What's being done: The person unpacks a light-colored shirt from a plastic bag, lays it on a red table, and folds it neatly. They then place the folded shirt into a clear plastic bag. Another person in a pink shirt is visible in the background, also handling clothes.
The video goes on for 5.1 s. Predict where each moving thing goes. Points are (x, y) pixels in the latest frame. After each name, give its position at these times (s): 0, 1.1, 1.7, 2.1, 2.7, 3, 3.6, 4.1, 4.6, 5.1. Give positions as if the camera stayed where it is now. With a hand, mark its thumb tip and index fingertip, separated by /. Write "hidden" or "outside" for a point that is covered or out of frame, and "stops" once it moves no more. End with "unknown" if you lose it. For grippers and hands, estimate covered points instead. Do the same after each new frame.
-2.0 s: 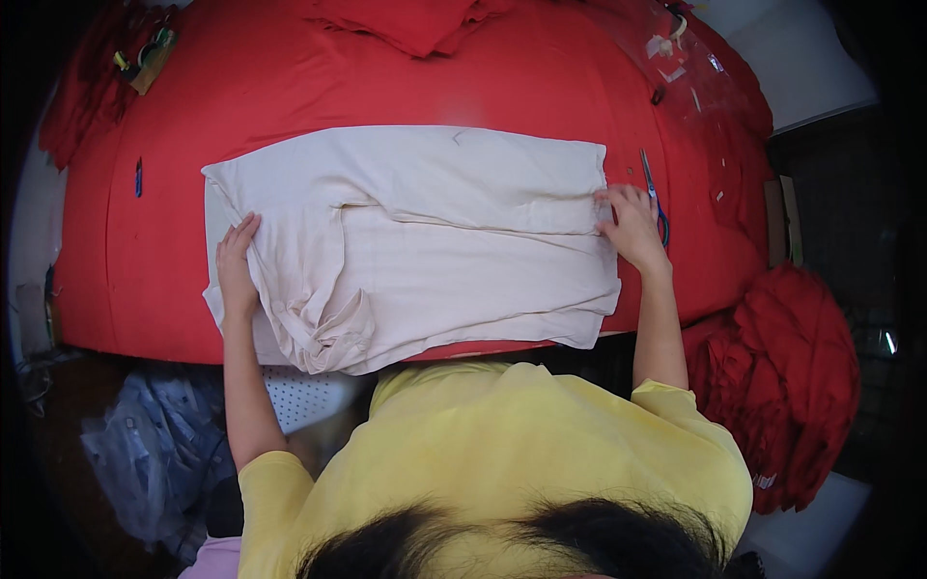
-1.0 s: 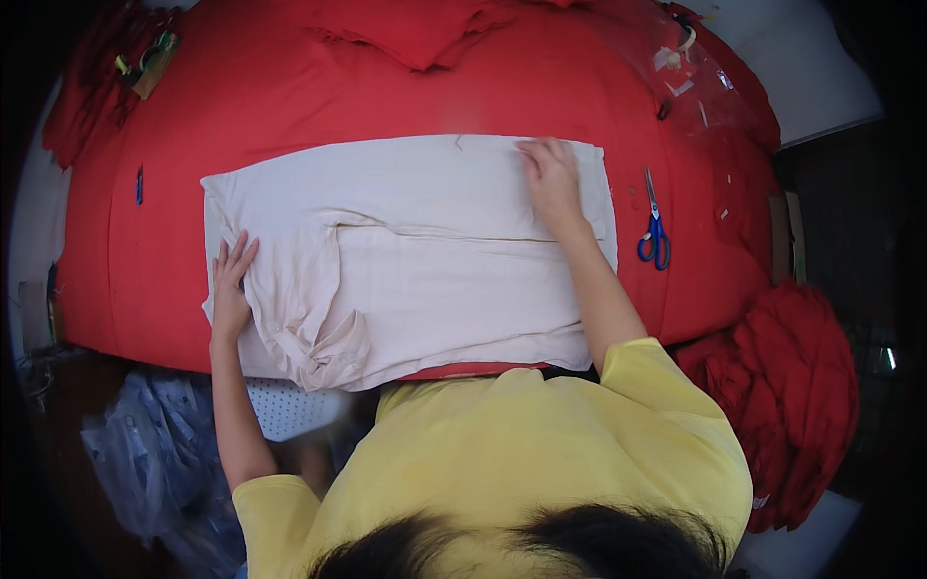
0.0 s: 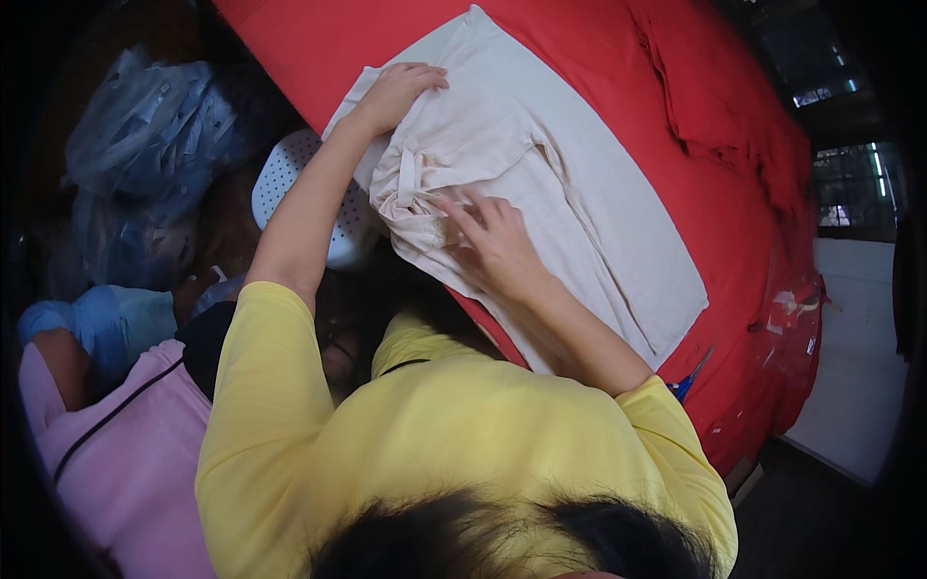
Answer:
cream button shirt: (529, 210) (529, 199) (563, 195) (562, 191) (589, 212) (584, 215) (549, 191) (552, 172) (546, 154) (559, 173)
left hand: (423, 92)/(439, 86) (443, 39)/(434, 79) (408, 91)/(424, 82) (425, 60)/(423, 47) (448, 34)/(438, 23) (455, 34)/(442, 24) (454, 36)/(430, 19) (453, 45)/(446, 31) (480, 52)/(487, 40) (460, 47)/(468, 45)
right hand: (462, 252)/(451, 227) (407, 233)/(404, 224) (537, 232)/(538, 210) (619, 152)/(640, 145) (693, 305)/(697, 292) (626, 291)/(661, 282) (676, 355)/(677, 358) (613, 92)/(606, 84) (616, 60)/(617, 52) (597, 210)/(580, 188)

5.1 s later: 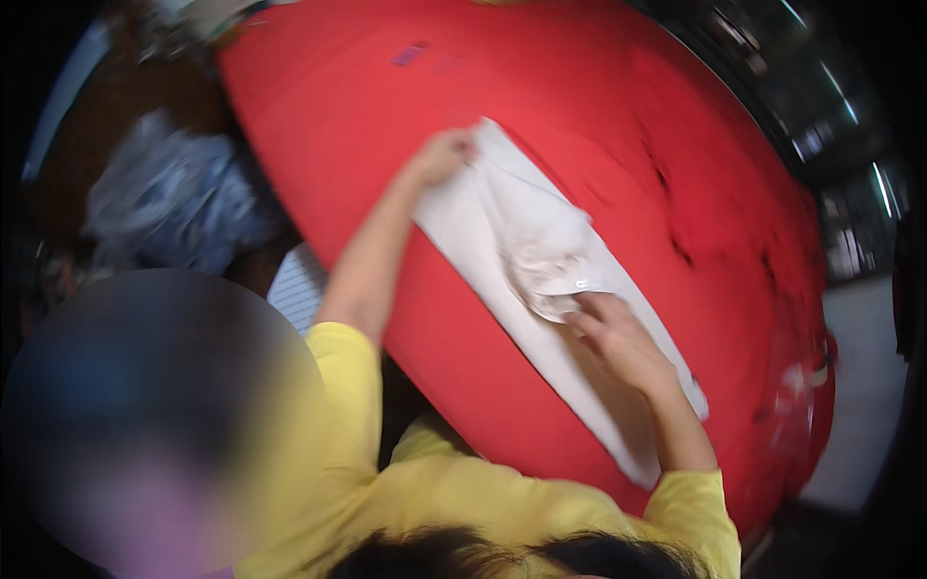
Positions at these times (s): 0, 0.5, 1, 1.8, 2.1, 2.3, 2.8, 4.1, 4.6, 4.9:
cream button shirt: (558, 297) (574, 302) (585, 323) (597, 333) (607, 345) (607, 353) (603, 345) (545, 271) (538, 257) (542, 264)
left hand: (464, 158)/(473, 156) (503, 158)/(512, 154) (571, 261)/(591, 244) (602, 374)/(628, 343) (603, 386)/(636, 363) (610, 448)/(647, 434) (627, 461)/(662, 438) (522, 273)/(540, 265) (564, 279)/(579, 271) (559, 305)/(593, 272)
right hand: (591, 337)/(575, 318) (553, 327)/(553, 293) (672, 430)/(686, 434) (685, 419)/(682, 420) (677, 498)/(676, 503) (642, 542)/(650, 549) (685, 458)/(686, 458) (618, 430)/(620, 421) (601, 374)/(611, 366) (618, 375)/(624, 381)

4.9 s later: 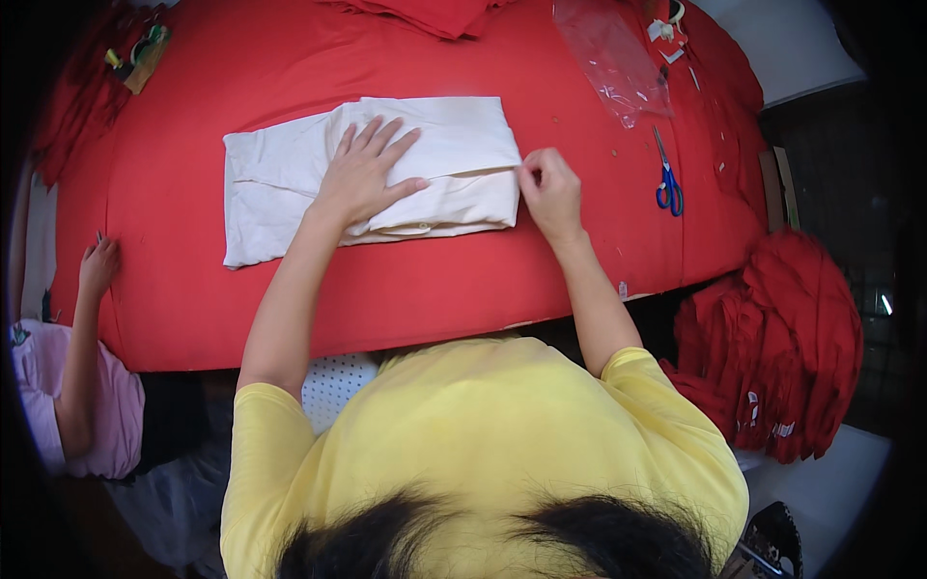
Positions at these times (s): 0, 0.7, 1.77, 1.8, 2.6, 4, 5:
cream button shirt: (374, 174) (372, 171) (368, 170) (367, 170) (400, 142) (412, 185) (394, 166)
left hand: (418, 181)/(413, 132) (489, 136)/(495, 133) (321, 160)/(306, 146) (277, 172)/(258, 162) (353, 190)/(364, 203) (382, 109)/(382, 102) (376, 128)/(370, 93)
right hand: (520, 168)/(529, 166) (508, 175)/(516, 176) (504, 147)/(507, 136) (502, 151)/(503, 136) (386, 209)/(354, 183) (468, 97)/(473, 96) (403, 131)/(391, 92)

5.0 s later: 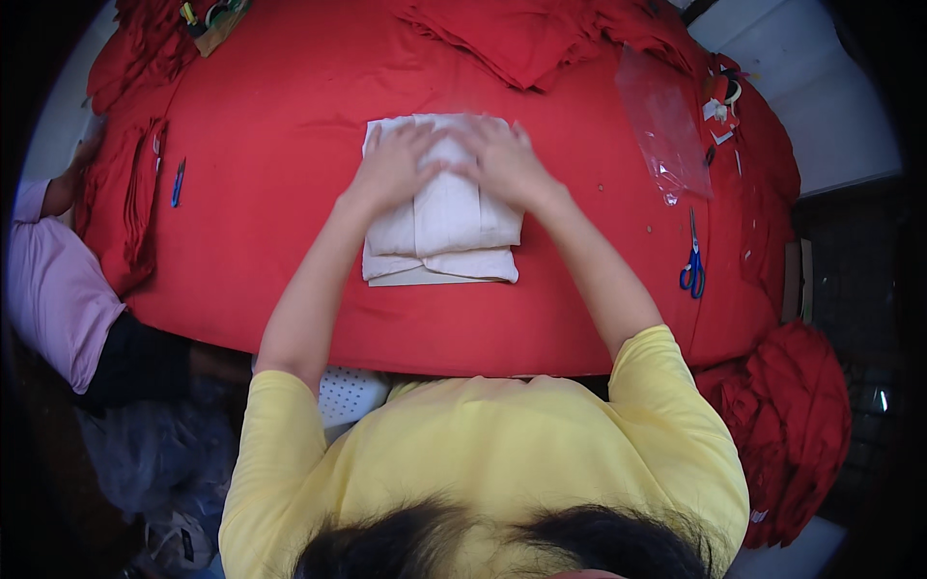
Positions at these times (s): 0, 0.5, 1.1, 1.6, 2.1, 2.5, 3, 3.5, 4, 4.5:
cream button shirt: (442, 200) (438, 206) (438, 212) (437, 217) (439, 221) (437, 220) (433, 224) (431, 237) (429, 230) (430, 226)
left hand: (433, 159)/(434, 123) (420, 257)/(404, 244) (418, 268)/(408, 264) (410, 273)/(397, 265) (386, 265)/(373, 260) (368, 262)/(367, 264) (401, 294)/(368, 247) (430, 313)/(439, 272) (421, 295)/(420, 256) (382, 281)/(358, 258)
right hand: (457, 168)/(454, 127) (498, 252)/(499, 251) (492, 257)/(501, 271) (489, 269)/(500, 254) (486, 267)/(495, 267) (485, 267)/(499, 267) (484, 279)/(500, 276) (480, 245)/(512, 205) (430, 179)/(446, 132) (499, 281)/(515, 247)

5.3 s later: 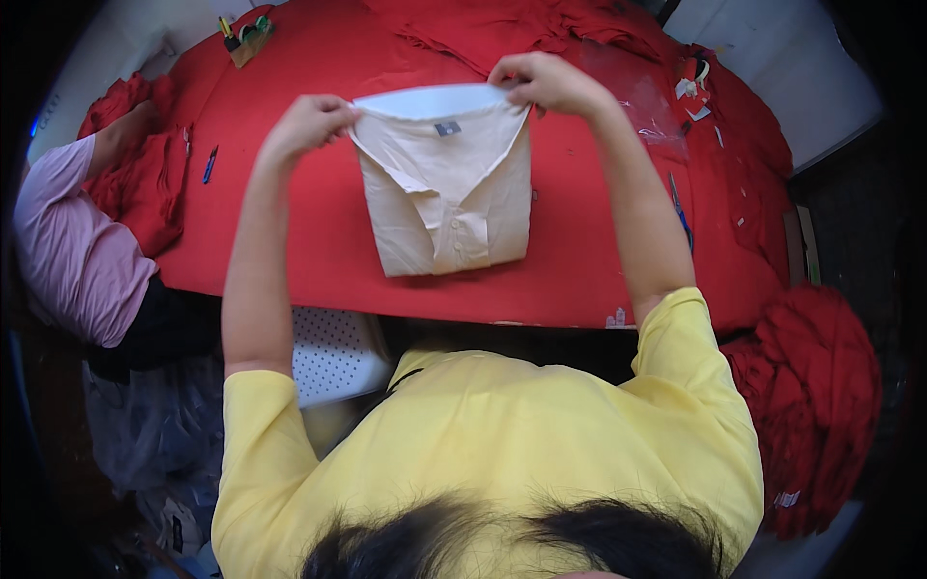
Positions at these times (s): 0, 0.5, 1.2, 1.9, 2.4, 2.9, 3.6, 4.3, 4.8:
cream button shirt: (445, 184) (456, 217) (453, 214) (452, 213) (453, 203) stops
clear plastic bag: (645, 109) (645, 109) (645, 109) (645, 109) (645, 109) (647, 109) (519, 245) (476, 347) (455, 355)
left hand: (359, 112)/(353, 122) (395, 152)/(398, 147) (396, 151)/(394, 137) (447, 147)/(441, 133) (448, 140)/(444, 123) (472, 172)/(472, 158) (599, 203)/(586, 185) (435, 322)/(442, 317) (408, 310)/(413, 315)
right hand: (513, 98)/(493, 86) (489, 141)/(487, 139) (456, 138)/(455, 127) (502, 136)/(505, 135) (450, 209)/(438, 198) (638, 151)/(639, 137) (613, 289)/(598, 276) (555, 330)/(557, 307) (536, 285)/(528, 287)

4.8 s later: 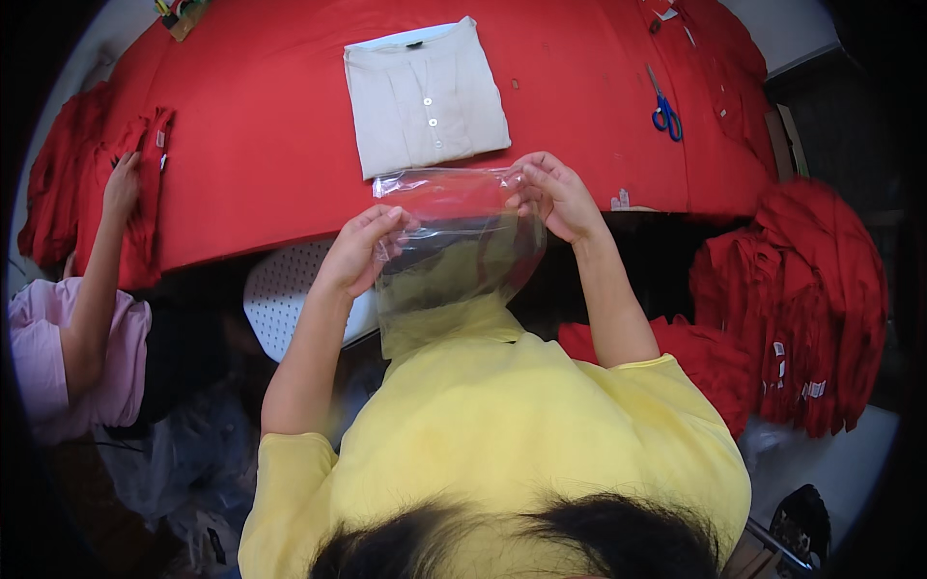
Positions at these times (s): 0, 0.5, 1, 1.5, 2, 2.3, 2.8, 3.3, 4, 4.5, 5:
clear plastic bag: (456, 253) (464, 248) (425, 239) (422, 212) (432, 196) (437, 186) (445, 178) (446, 157) (432, 139) (432, 131) (427, 120)
left hand: (397, 211)/(403, 217) (388, 199)/(384, 200) (363, 174)/(354, 171) (358, 178)/(355, 179) (378, 150)/(369, 152) (382, 153)/(372, 147) (371, 134)/(368, 117) (364, 109)/(363, 99) (367, 82)/(365, 73) (362, 59)/(357, 48) (363, 76)/(364, 57)
right hand: (530, 164)/(522, 169) (549, 160)/(533, 175) (486, 146)/(481, 143) (489, 147)/(481, 152) (507, 144)/(511, 141) (514, 129)/(518, 128) (491, 101)/(496, 96) (477, 79)/(482, 75) (469, 60)/(472, 52) (462, 40)/(466, 37) (463, 36)/(453, 35)

